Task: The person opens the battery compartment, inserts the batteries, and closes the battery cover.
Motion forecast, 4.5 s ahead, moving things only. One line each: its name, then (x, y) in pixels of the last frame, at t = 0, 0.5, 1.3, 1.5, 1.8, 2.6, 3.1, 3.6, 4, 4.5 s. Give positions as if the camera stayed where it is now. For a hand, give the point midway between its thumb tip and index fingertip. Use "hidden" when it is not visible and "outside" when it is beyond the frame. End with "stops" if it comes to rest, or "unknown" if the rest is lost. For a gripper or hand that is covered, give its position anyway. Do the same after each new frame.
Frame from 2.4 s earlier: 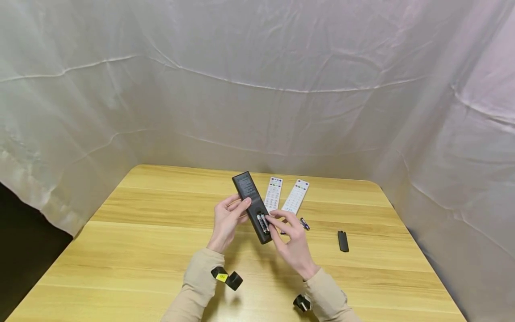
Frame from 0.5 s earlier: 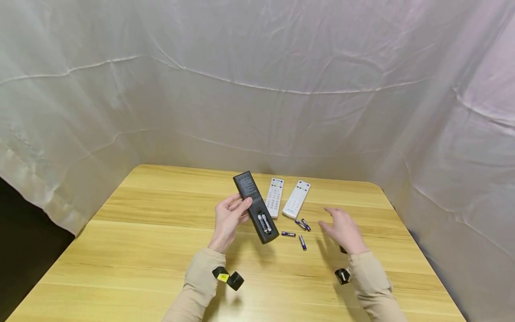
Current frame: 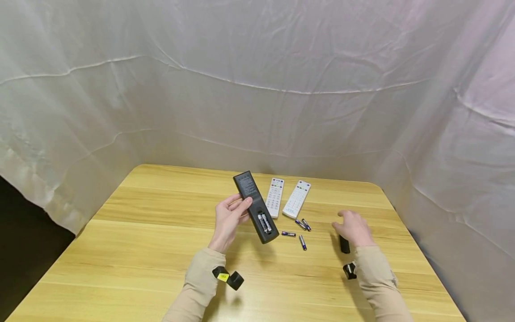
black battery cover: (344, 243) (344, 243) (344, 243) (344, 243) (344, 244) (344, 243) (341, 239) (334, 232) (324, 229) (313, 226)
right hand: (338, 219) (344, 223) (344, 228) (343, 229) (342, 232) (343, 234) (340, 230) (333, 221) (322, 219) (310, 217)

